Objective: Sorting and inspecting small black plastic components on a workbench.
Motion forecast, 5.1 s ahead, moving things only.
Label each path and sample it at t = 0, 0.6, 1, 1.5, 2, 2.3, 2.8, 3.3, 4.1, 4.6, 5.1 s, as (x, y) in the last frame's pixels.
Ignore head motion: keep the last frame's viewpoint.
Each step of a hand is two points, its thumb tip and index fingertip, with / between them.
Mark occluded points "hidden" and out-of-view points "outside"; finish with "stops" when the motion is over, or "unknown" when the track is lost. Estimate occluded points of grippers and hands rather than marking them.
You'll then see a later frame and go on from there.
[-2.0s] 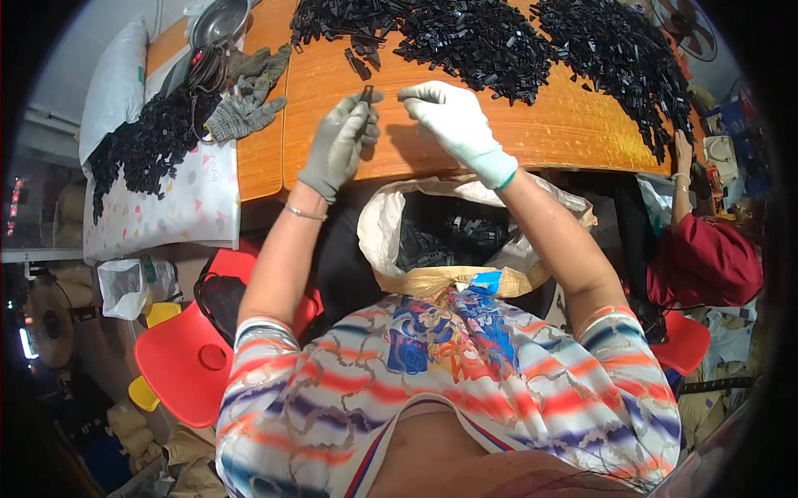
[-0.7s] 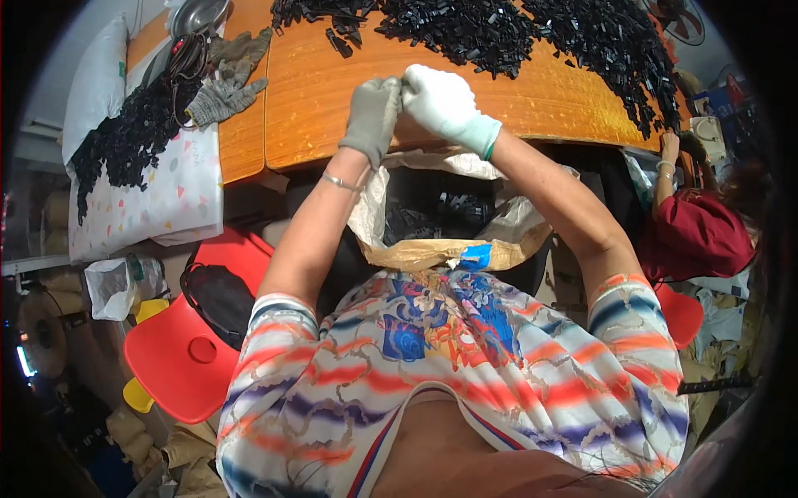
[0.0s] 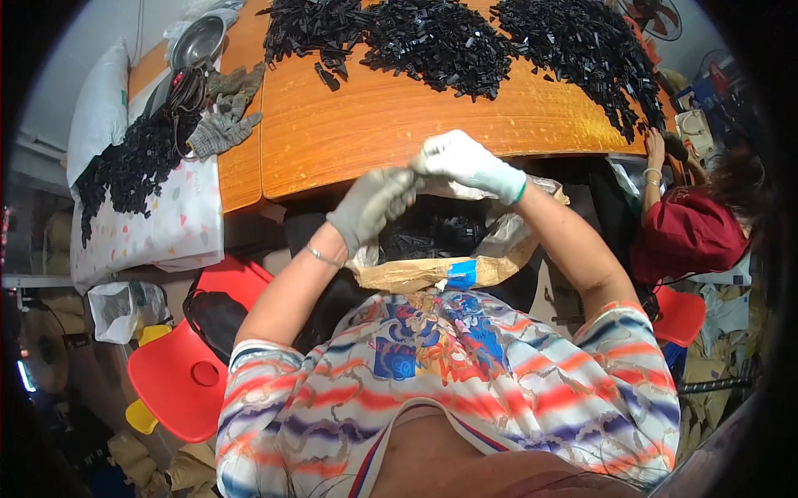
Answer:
long black plastic clip: (329, 80) (329, 80) (331, 85) (333, 92) (338, 94) (342, 93) (353, 103) (385, 85) hidden hidden hidden
left hand: (408, 174)/(416, 188) (334, 100)/(341, 87) (346, 83)/(349, 78) (334, 89)/(325, 78) (338, 100)/(352, 99) (342, 99)/(351, 100) (350, 106)/(358, 110) (377, 88)/(388, 101) (406, 211)/(407, 205) (336, 92)/(349, 84) (362, 81)/(361, 75)
right hand: (416, 163)/(425, 174) (414, 73)/(413, 73) (418, 82)/(418, 81) (402, 92)/(405, 97) (362, 80)/(360, 76) (354, 83)/(353, 78) (358, 104)/(361, 96) (386, 89)/(393, 89) (415, 130)/(423, 137) (414, 77)/(412, 77) (397, 87)/(398, 91)

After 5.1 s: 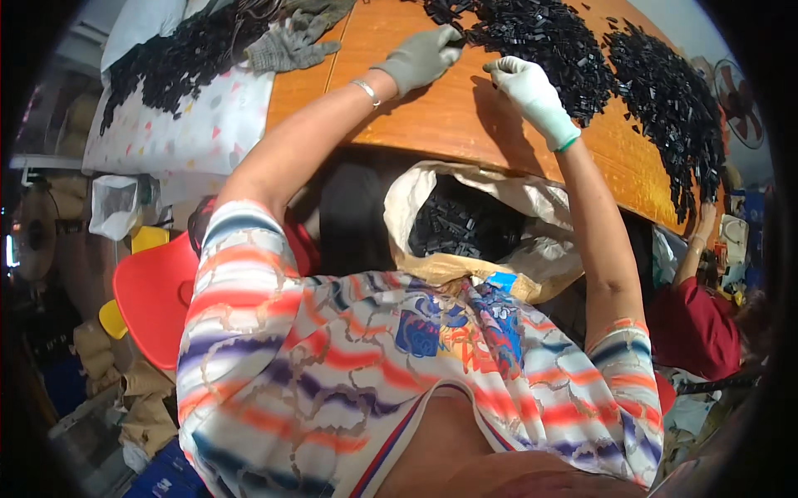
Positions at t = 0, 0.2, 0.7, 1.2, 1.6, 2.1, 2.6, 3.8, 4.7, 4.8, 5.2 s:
long black plastic clip: (456, 44) (471, 52) (484, 76) (481, 82) (495, 89) (510, 98) (500, 139) hidden hidden hidden hidden
left hand: (459, 51)/(459, 44) (466, 58)/(472, 59) (477, 77)/(482, 83) (478, 84)/(479, 87) (474, 96)/(480, 113) (497, 101)/(498, 112) (488, 137)/(492, 154) (454, 29)/(459, 29) (473, 98)/(479, 89) (475, 104)/(477, 92) (482, 121)/(483, 101)
right hand: (494, 73)/(493, 76) (499, 71)/(489, 67) (502, 73)/(500, 66) (488, 78)/(491, 72) (484, 100)/(489, 98) (518, 96)/(509, 97) (501, 131)/(495, 140) (511, 85)/(508, 82) (485, 106)/(487, 97) (488, 109)/(488, 106) (495, 123)/(486, 129)

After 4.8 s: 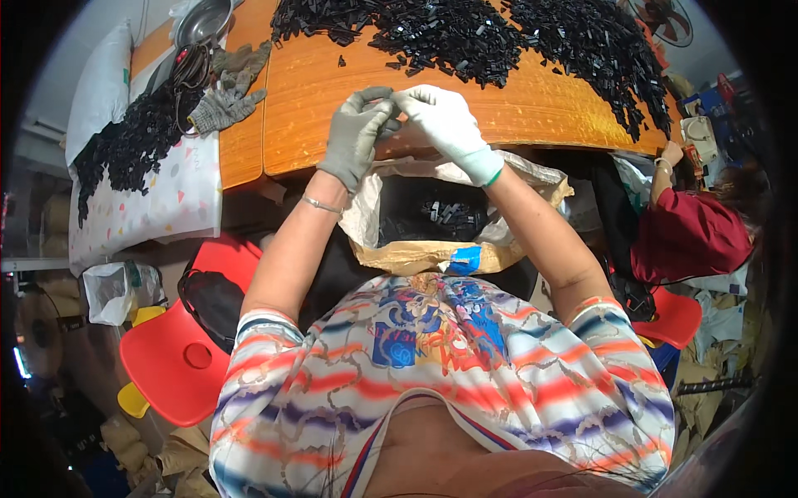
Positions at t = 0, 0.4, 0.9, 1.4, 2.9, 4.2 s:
long black plastic clip: (390, 101) (398, 104) (386, 105) (390, 101) (416, 160) hidden
left hand: (389, 102)/(390, 91) (400, 114)/(397, 97) (379, 109)/(391, 108) (387, 108)/(395, 105) (409, 170)/(416, 182) (332, 33)/(335, 33)
right hand: (401, 102)/(402, 99) (410, 112)/(405, 120) (405, 97)/(408, 99) (399, 97)/(400, 89) (420, 152)/(423, 159) (426, 84)/(427, 82)

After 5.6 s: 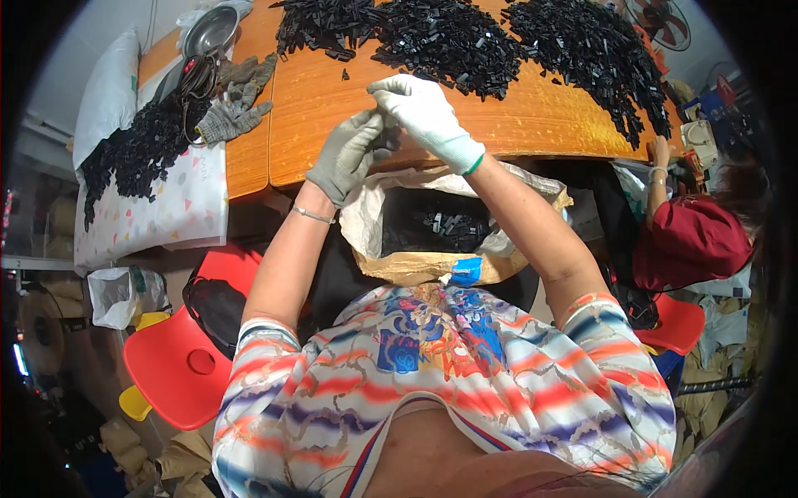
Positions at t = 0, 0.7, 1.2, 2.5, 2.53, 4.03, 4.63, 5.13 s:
long black plastic clip: (378, 113) (367, 105) (367, 110) (415, 176) (420, 188) hidden hidden hidden
long black plastic clip: hidden hidden hidden hidden hidden (348, 74) (355, 87) (360, 84)
left hand: (376, 115)/(389, 113) (362, 112)/(370, 108) (362, 113)/(370, 115) (413, 180)/(420, 194) (418, 194)/(421, 207) (345, 73)/(332, 70) (349, 91)/(360, 91) (358, 92)/(365, 91)
right hand: (381, 93)/(375, 91) (375, 100)/(373, 93) (374, 107)/(374, 101) (415, 165)/(419, 172) (421, 179)/(426, 183) (382, 105)/(388, 114) (367, 80)/(366, 75) (370, 81)/(369, 71)

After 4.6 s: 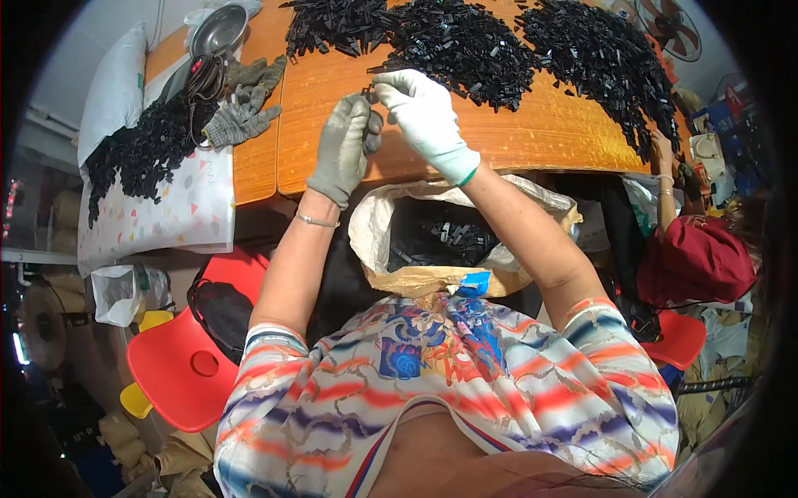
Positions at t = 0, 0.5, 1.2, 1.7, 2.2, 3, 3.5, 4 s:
long black plastic clip: (367, 95) (372, 93) (392, 128) (406, 155) hidden hidden hidden hidden
long black plastic clip: (378, 70) (378, 70) (378, 70) (378, 70) (378, 70) (377, 85) stops
left hand: (360, 99)/(372, 99) (370, 101)/(377, 99) (380, 107)/(388, 114) (409, 161)/(417, 169) (427, 226)/(440, 198) (365, 79)/(371, 76) (370, 95)/(375, 86) (373, 96)/(379, 92)
right hand: (379, 88)/(378, 83) (382, 90)/(381, 79) (393, 111)/(397, 109) (426, 151)/(409, 150) (423, 120)/(428, 121) (408, 95)/(410, 95) (385, 79)/(383, 72) (383, 79)/(381, 72)

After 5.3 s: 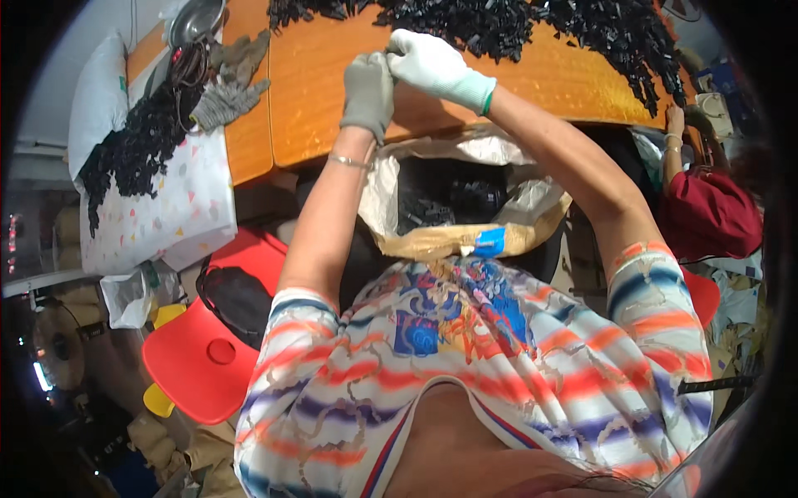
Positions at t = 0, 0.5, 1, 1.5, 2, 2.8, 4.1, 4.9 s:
long black plastic clip: hidden (411, 86) (437, 109) (435, 142) hidden hidden hidden hidden
long black plastic clip: hidden hidden hidden hidden hidden hidden (345, 51) (363, 81)
left hand: (380, 49)/(387, 65) (398, 92)/(403, 94) (402, 110)/(433, 111) (425, 144)/(429, 143) (333, 65)/(330, 53) (334, 19)/(319, 5) (356, 56)/(337, 57) (356, 86)/(371, 85)
right hand: (387, 53)/(394, 50) (416, 91)/(410, 99) (446, 105)/(439, 107) (439, 127)/(447, 134) (439, 49)/(434, 38) (412, 56)/(408, 47) (425, 73)/(419, 73) (378, 67)/(372, 64)

